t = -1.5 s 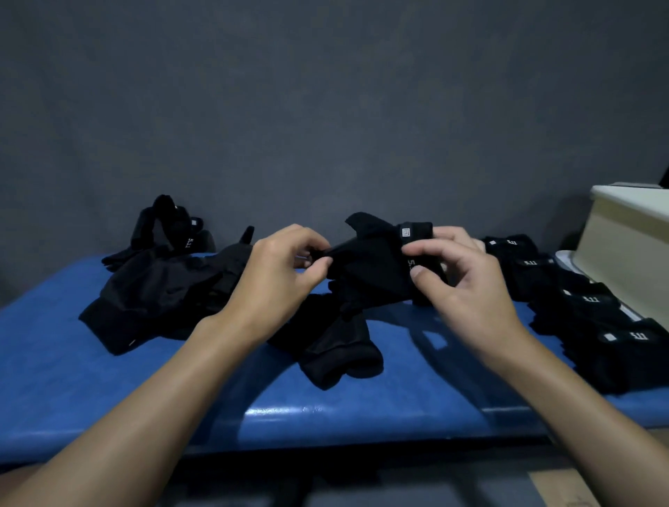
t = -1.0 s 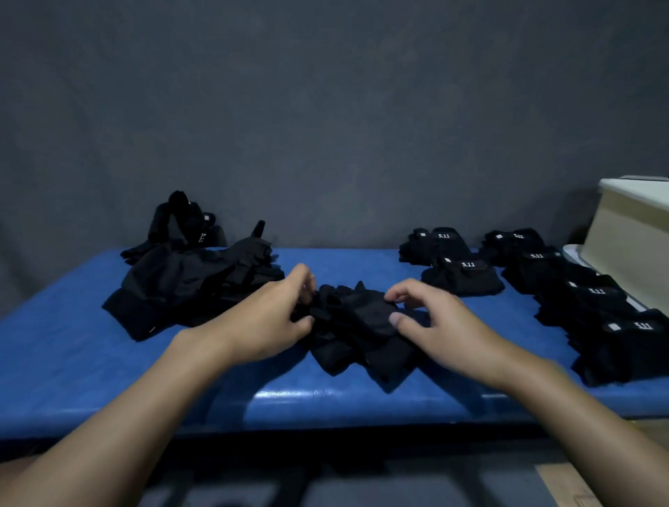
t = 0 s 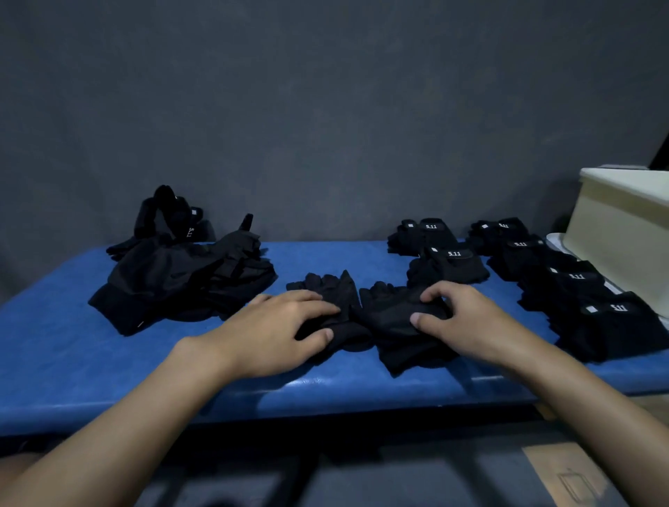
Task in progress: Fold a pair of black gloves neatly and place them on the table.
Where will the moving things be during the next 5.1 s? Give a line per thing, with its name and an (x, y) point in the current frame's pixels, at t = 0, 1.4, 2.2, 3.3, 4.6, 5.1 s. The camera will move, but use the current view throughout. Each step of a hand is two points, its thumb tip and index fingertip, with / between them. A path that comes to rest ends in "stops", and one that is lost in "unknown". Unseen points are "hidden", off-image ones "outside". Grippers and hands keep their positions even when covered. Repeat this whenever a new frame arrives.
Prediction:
black fingerless glove: (406, 324) (384, 326) (351, 312) stops
black fingerless glove: (329, 312) (309, 323) (290, 336) stops
black fingerless glove with 5.11 logo: (152, 282) (152, 282) (171, 284) (184, 294) (269, 276) (278, 273)
left hand: (334, 328)/(341, 298) (314, 343)/(323, 303) (194, 286)/(206, 277) (124, 269)/(145, 253) (246, 266)/(264, 240) (275, 273)/(292, 240)
right hand: (408, 315)/(418, 300) (365, 352)/(357, 304) (269, 293)/(258, 280) (210, 264)/(197, 258) (303, 269)/(285, 221) (315, 270)/(303, 220)

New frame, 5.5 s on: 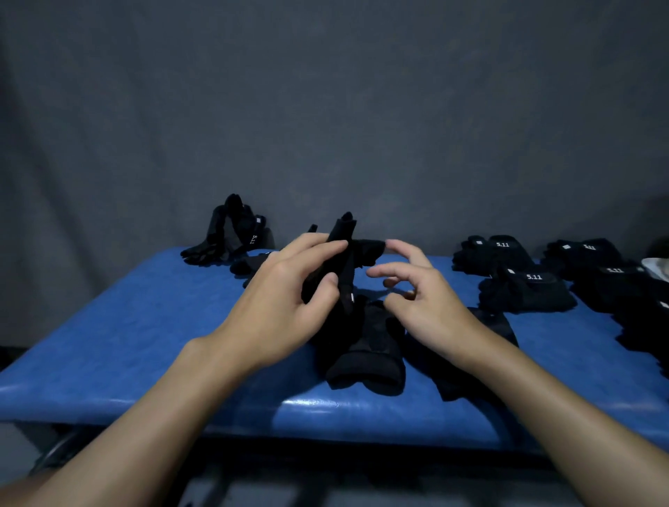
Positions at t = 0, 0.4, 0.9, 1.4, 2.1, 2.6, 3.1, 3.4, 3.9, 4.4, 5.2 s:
black fingerless glove: (470, 355) (470, 355) (470, 355) (470, 355) (470, 355) (470, 355) (449, 349) (441, 346) (425, 315) (401, 291) (386, 267)
black fingerless glove: (368, 350) (368, 350) (368, 350) (368, 350) (368, 350) (368, 350) (368, 350) (367, 385) (362, 385) stops
black fingerless glove with 5.11 logo: (341, 267) (331, 267) (344, 262) (334, 244) (354, 266) (360, 298) (362, 323) (363, 334) (354, 336) stops
left hand: (332, 272)/(344, 242) (318, 260)/(324, 231) (327, 273)/(343, 269) (314, 253)/(331, 212) (318, 273)/(349, 235) (343, 299)/(344, 265) (350, 334)/(343, 291) (353, 352)/(352, 312) (342, 357)/(339, 320) stops
right hand: (386, 295)/(360, 276) (383, 286)/(363, 258) (382, 281)/(352, 259) (379, 286)/(358, 258) (383, 285)/(367, 262) (377, 310)/(375, 279) (391, 310)/(386, 285) (409, 338)/(412, 297) (394, 312)/(394, 275) (388, 299)/(393, 274) (380, 278)/(389, 261)

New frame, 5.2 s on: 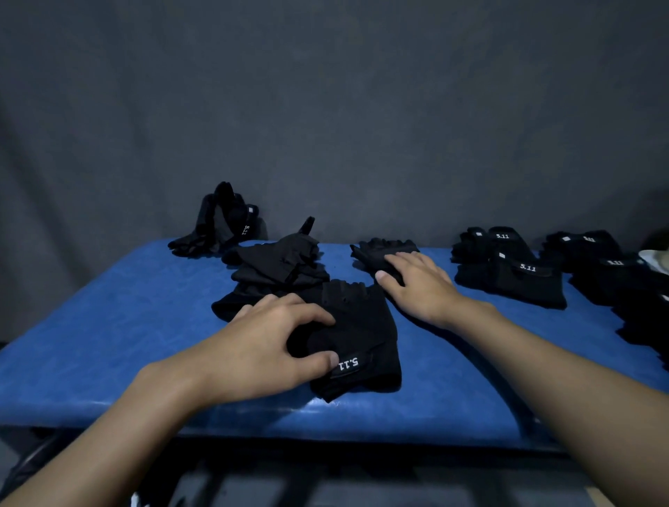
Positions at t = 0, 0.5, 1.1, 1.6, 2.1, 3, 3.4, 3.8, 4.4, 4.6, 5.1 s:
black fingerless glove: (361, 385) (385, 402) (377, 419) (399, 420) (413, 409) (415, 426) (418, 432) (404, 423) (411, 427) (426, 420) hidden
black fingerless glove with 5.11 logo: (353, 335) (369, 334) (361, 333) (387, 339) (393, 322) (388, 334) (390, 336) (384, 336) (391, 335) (392, 339) (397, 348)
left hand: (338, 358)/(340, 318) (358, 355)/(356, 313) (350, 374)/(351, 318) (354, 318)/(364, 298) (363, 307)/(367, 285) (363, 388)/(365, 353) (365, 392)/(371, 364) (338, 358)/(344, 315) (364, 415)/(394, 326) (374, 404)/(387, 335) (373, 362)/(366, 336)
right hand: (379, 271)/(387, 253) (399, 294)/(396, 285) (373, 347)/(372, 323) (433, 326)/(420, 316) (427, 308)/(418, 294) (412, 373)/(404, 358) (417, 389)/(408, 366) (408, 402)/(383, 359) (421, 382)/(393, 365) (422, 380)/(398, 356) (411, 396)/(401, 326)

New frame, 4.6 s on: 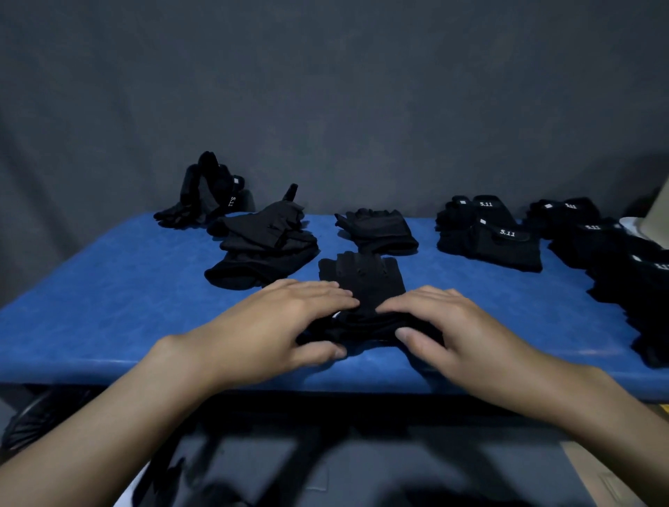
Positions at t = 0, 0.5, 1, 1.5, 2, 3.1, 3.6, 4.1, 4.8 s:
black fingerless glove with 5.11 logo: (368, 296) (371, 303) (357, 282) (353, 285) (354, 288) (499, 287) (509, 285) (507, 285) (508, 274)
left hand: (349, 354)/(365, 295) (346, 314)/(343, 293) (341, 259)/(334, 267) (334, 262)/(337, 242) (338, 281)/(336, 265) (513, 289)/(500, 266) (523, 287)/(507, 262) (524, 288)/(503, 262) (527, 276)/(509, 250)
right hand: (395, 332)/(373, 311) (383, 345)/(375, 282) (376, 268)/(380, 245) (368, 271)/(372, 241) (359, 294)/(350, 265) (521, 289)/(519, 255) (533, 287)/(536, 256) (535, 288)/(532, 255) (536, 269)/(541, 220)

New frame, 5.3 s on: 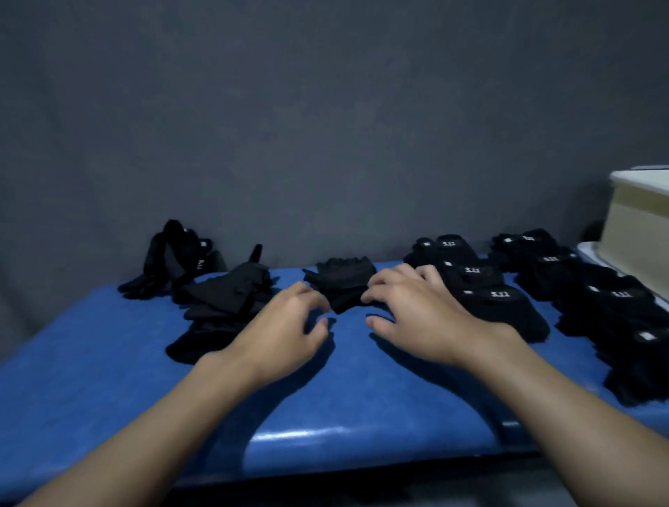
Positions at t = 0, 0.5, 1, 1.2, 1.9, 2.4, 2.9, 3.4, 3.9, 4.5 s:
black fingerless glove: (343, 280) (341, 279) (341, 308) (346, 328) (344, 330) (332, 333) (340, 342) stops
black fingerless glove with 5.11 logo: (228, 289) (228, 289) (228, 289) (228, 289) (228, 289) (248, 283) (238, 291) (238, 291) (240, 288) (236, 245)
left hand: (327, 318)/(330, 309) (341, 318)/(349, 302) (336, 327)/(336, 315) (343, 352)/(342, 350) (336, 346)/(333, 316) (265, 300)/(271, 298) (221, 324)/(233, 305) (213, 323)/(229, 296) (211, 315)/(224, 278) (195, 278)/(207, 232)
right hand: (360, 309)/(353, 289) (355, 300)/(357, 298) (349, 324)/(344, 325) (347, 341)/(361, 343) (343, 347)/(337, 313) (321, 324)/(315, 317) (269, 316)/(260, 299) (240, 301)/(231, 283) (249, 292)/(233, 289) (265, 264)/(235, 236)

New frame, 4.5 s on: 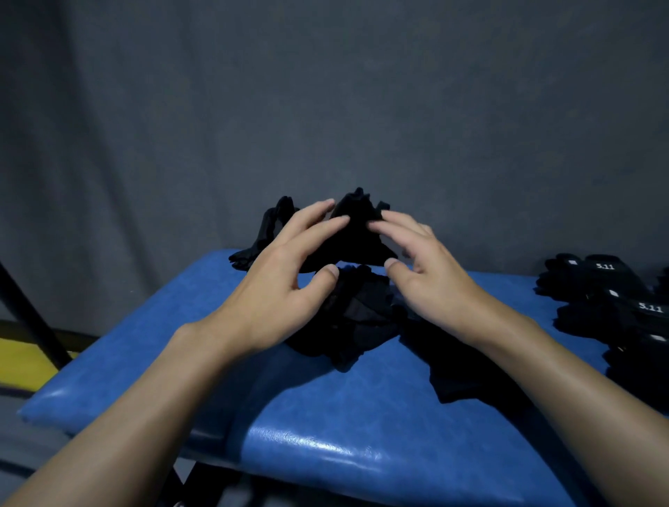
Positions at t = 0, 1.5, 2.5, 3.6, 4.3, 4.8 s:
black fingerless glove with 5.11 logo: (353, 232) (472, 251) (435, 253) (474, 302) (465, 331) (480, 357)
left hand: (329, 265)/(345, 215) (450, 264)/(465, 236) (443, 266)/(452, 236) (434, 279)/(453, 254) (462, 334)/(450, 304) (468, 349)/(463, 332)
right hand: (393, 259)/(364, 223) (498, 287)/(483, 240) (482, 302)/(496, 206) (500, 294)/(491, 260) (478, 345)/(483, 315) (496, 393)/(490, 369)

